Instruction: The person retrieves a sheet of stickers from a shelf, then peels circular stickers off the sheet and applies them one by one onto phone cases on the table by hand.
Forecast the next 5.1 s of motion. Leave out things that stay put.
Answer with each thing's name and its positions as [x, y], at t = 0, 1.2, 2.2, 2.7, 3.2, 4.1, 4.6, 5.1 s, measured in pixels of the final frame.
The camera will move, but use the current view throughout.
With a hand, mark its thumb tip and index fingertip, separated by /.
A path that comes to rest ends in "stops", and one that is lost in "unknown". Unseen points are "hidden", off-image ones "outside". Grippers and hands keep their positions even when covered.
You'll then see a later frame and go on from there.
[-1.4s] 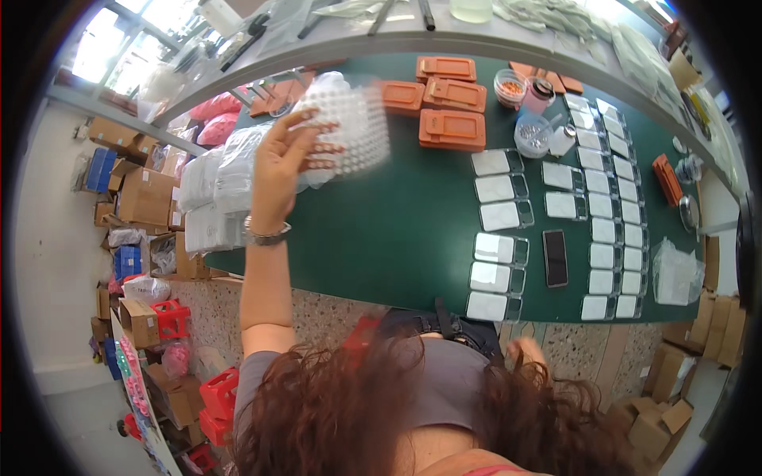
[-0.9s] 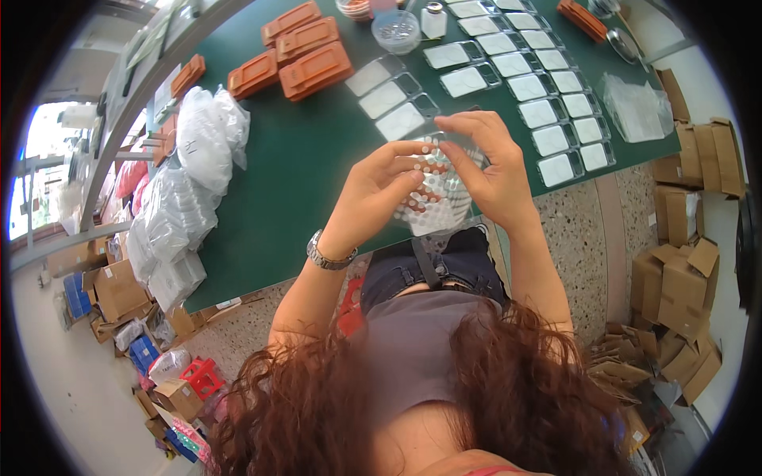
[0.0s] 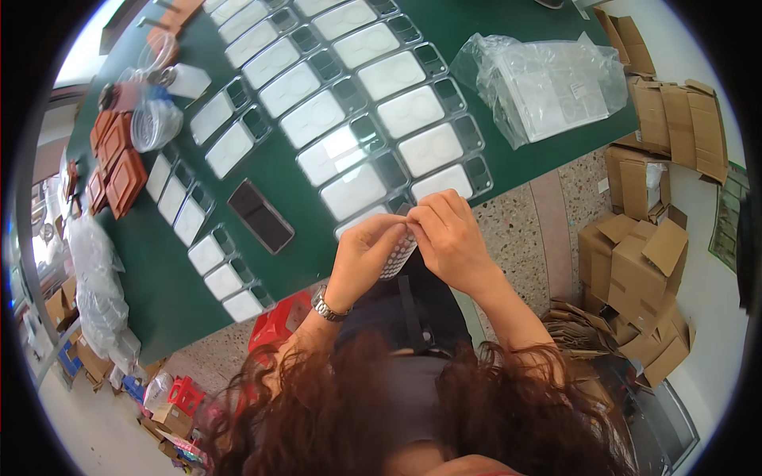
clear sheet of white dot stickers: [399, 250] [470, 151] [434, 107] [413, 92] [418, 69] [414, 77] [409, 74] [400, 68]
small white round sticker: hidden hidden hidden [397, 74] [400, 18] [396, 12] stops
left hand: [399, 226]/[405, 220] [456, 150]/[459, 152] [403, 104]/[411, 104] [394, 79]/[403, 81] [387, 68]/[397, 70] [387, 77]/[395, 80] [381, 66]/[394, 71] [379, 53]/[391, 58]
right hand: [415, 224]/[414, 219] [426, 36]/[425, 36] [422, 36]/[428, 36] [411, 74]/[403, 66] [406, 19]/[402, 17] [400, 8]/[401, 6] [402, 37]/[388, 31] [397, 58]/[391, 49]

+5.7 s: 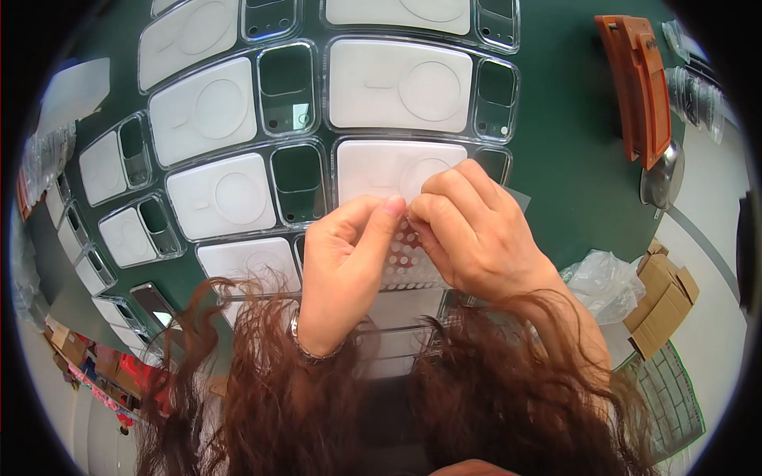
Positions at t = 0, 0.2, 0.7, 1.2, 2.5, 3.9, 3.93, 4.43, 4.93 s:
clear sheet of white dot stickers: [417, 252] [443, 235] [453, 242] [447, 228] [468, 141] [438, 48] [431, 53] [441, 38] [473, 35]
left hand: [397, 204]/[414, 217] [395, 208]/[412, 217] [406, 221]/[414, 226] [392, 209]/[408, 206] [395, 149]/[427, 152] [396, 50]/[394, 17] [395, 49]/[392, 16] [394, 49]/[390, 22] [405, 61]/[392, 27]
right hand: [425, 223]/[426, 210] [481, 143]/[482, 129] [515, 40]/[521, 36] [526, 54]/[513, 38] outside [443, 56]/[435, 34] [441, 55]/[433, 34] [442, 54]/[434, 25] outside

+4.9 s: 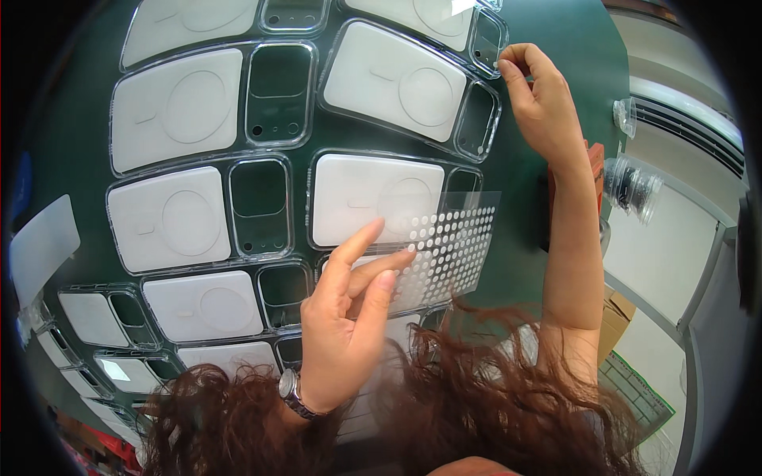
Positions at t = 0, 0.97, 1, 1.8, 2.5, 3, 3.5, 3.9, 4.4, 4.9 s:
clear sheet of white dot stickers: [443, 250] [417, 267] [414, 271] [429, 232] [439, 249] [436, 246] [435, 249] [332, 205] [254, 187] [249, 183]
small white round sticker: [497, 64] [480, 152] [480, 152] [480, 152] [480, 152] [480, 152] [480, 152] [480, 152] hidden hidden
left hand: [387, 278]/[374, 223] [380, 266]/[384, 245] [381, 264]/[384, 242] [365, 258]/[370, 213] [373, 263]/[370, 221] [374, 266]/[375, 228] [379, 265]/[386, 229] [258, 205]/[284, 181] [209, 170]/[228, 120] [231, 186]/[173, 107]
right hand: [504, 62]/[505, 63] [435, 234]/[435, 223] [423, 248]/[422, 238] [408, 283]/[398, 256] [531, 48]/[522, 44] [509, 2]/[513, 6] [518, 17]/[505, 10] [515, 14]/outside [282, 126]/[254, 115] [263, 127]/[247, 120]

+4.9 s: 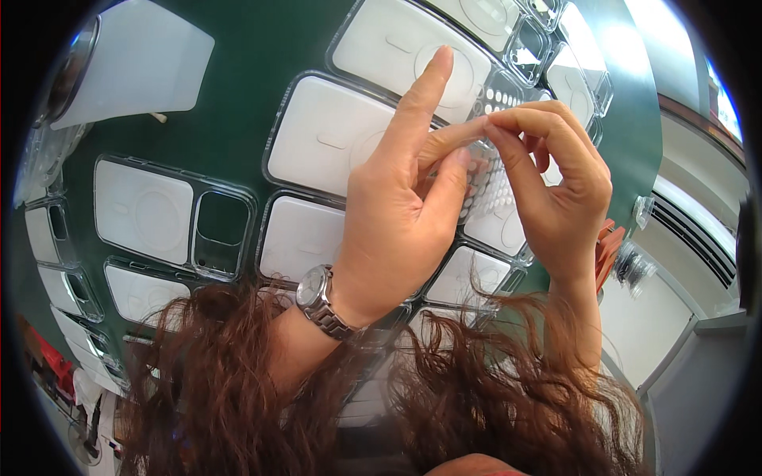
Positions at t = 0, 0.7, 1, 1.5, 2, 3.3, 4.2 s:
clear sheet of white dot stickers: [488, 167] [487, 163] [506, 157] [505, 154] hidden [484, 179] [504, 195]
small white round sticker: hidden [482, 123] [558, 28] [552, 24] [546, 24] hidden hidden
left hand: [460, 157]/[437, 61] [456, 151]/[433, 77] [468, 155]/[476, 124] [460, 156]/[470, 122] unknown
right hand: [499, 133]/[499, 123] [504, 122]/[506, 105] [564, 31]/[562, 26] [557, 32]/[555, 33] [553, 29]/[554, 29] [489, 144]/[493, 139] [536, 73]/[538, 69]

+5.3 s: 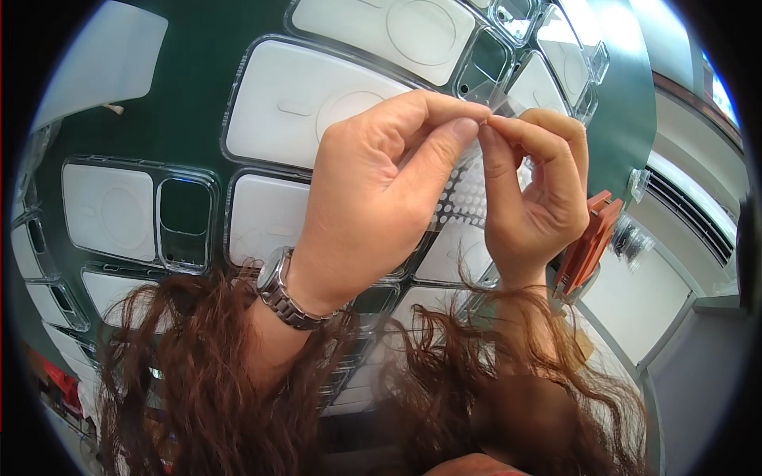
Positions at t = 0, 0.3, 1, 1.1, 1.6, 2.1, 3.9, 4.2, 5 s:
clear sheet of white dot stickers: [467, 178] [463, 182] [457, 212] [458, 214] [456, 214] [469, 239] [407, 321] [406, 324] [402, 353]
small white round sticker: hidden [485, 124] [485, 106] [486, 106] [482, 103] hidden hidden hidden hidden
left hand: [462, 127]/[479, 120] [464, 129]/[482, 124] [463, 197]/[454, 201] [464, 196]/[455, 200] [466, 197]/[455, 200] [487, 170]/[485, 170] [393, 290]/[401, 280] [396, 288]/[406, 277] [401, 328]/[424, 307]
right hand: [477, 136]/[485, 124] [496, 135]/[515, 132] [495, 106]/[501, 101] [494, 106]/[502, 102] [496, 102]/[499, 97] [515, 194]/[536, 159] [449, 179]/[453, 176] [466, 260]/[466, 255] [436, 313]/[436, 320]

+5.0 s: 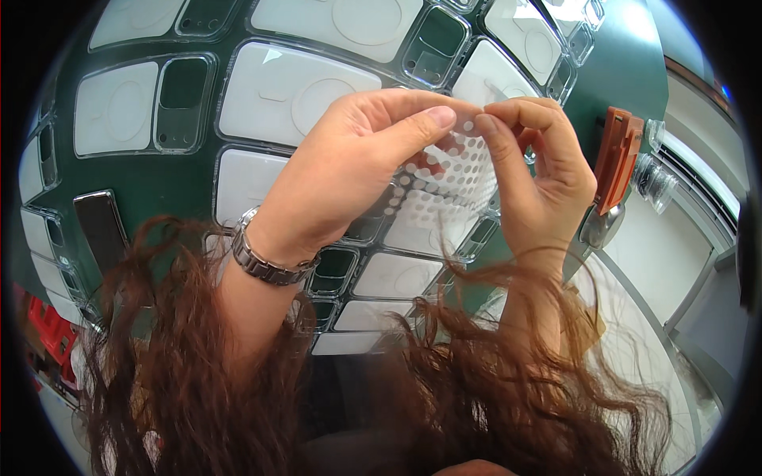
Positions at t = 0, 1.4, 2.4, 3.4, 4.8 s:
clear sheet of white dot stickers: [446, 178] [424, 222] [398, 225] [398, 265] [374, 313]
small white round sticker: hidden [442, 66] [401, 150] stops
left hand: [450, 117]/[473, 115] [403, 178]/[417, 172] [380, 184]/[397, 165] [356, 254]/[353, 218] [331, 293]/[342, 270]
right hand: [488, 125]/[491, 125] [450, 67]/[454, 61] [445, 181]/[444, 171] [424, 183]/[430, 177] [410, 284]/[416, 283]

